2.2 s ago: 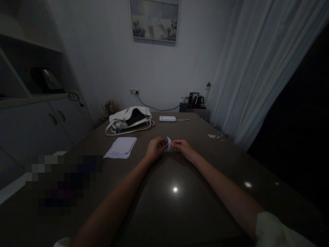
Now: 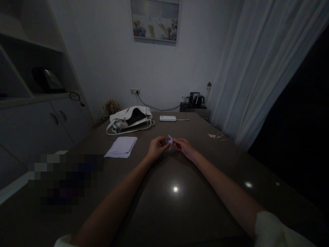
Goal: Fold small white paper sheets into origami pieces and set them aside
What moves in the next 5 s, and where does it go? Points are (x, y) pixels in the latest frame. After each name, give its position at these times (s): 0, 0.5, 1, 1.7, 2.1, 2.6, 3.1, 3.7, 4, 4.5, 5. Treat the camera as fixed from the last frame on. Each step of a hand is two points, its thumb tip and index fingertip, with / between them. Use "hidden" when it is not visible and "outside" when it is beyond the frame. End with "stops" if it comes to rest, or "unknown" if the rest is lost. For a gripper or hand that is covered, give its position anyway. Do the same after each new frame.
left hand: (170, 144)/(170, 140) (171, 145)/(171, 141) (168, 145)/(170, 142) (168, 145)/(170, 144) (168, 145)/(169, 143) (168, 145)/(169, 143) (168, 145)/(170, 141) (171, 143)/(170, 147) stops

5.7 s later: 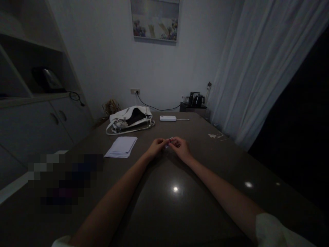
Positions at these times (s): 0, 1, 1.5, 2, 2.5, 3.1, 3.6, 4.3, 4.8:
left hand: (170, 140)/(167, 146) (171, 142)/(167, 148) (170, 140)/(167, 147) (169, 139)/(165, 147) (171, 142)/(168, 146) (171, 143)/(169, 149) (171, 143)/(169, 150) (173, 151)/(171, 141) (169, 142)/(168, 142)
right hand: (169, 143)/(170, 142) (169, 144)/(169, 146) (169, 144)/(168, 145) (170, 141)/(171, 141) (170, 142)/(172, 147) (173, 138)/(172, 141) (174, 139)/(173, 142) (177, 138)/(176, 140) (176, 138)/(176, 140)

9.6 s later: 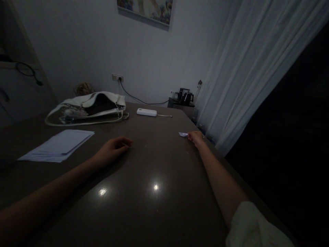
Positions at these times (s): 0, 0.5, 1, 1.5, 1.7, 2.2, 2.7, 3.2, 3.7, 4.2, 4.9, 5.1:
white paper sheet: (64, 142) (64, 142) (64, 142) (64, 142) (64, 142) (70, 143) (69, 142) (81, 130) (122, 149) (123, 143) (118, 153) (120, 153)
left hand: (130, 148)/(132, 143) (130, 148)/(132, 144) (129, 148)/(132, 144) (117, 142)/(121, 140) (78, 139)/(78, 135) (71, 149)/(64, 142) (69, 146)/(61, 137) (82, 137)/(83, 126) (117, 148)/(124, 148) (111, 144)/(117, 149) (109, 148)/(115, 145) (109, 147)/(116, 145)

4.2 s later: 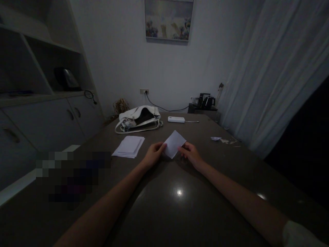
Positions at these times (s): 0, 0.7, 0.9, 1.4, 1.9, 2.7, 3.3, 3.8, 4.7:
white paper sheet: (174, 144) (170, 152) stops

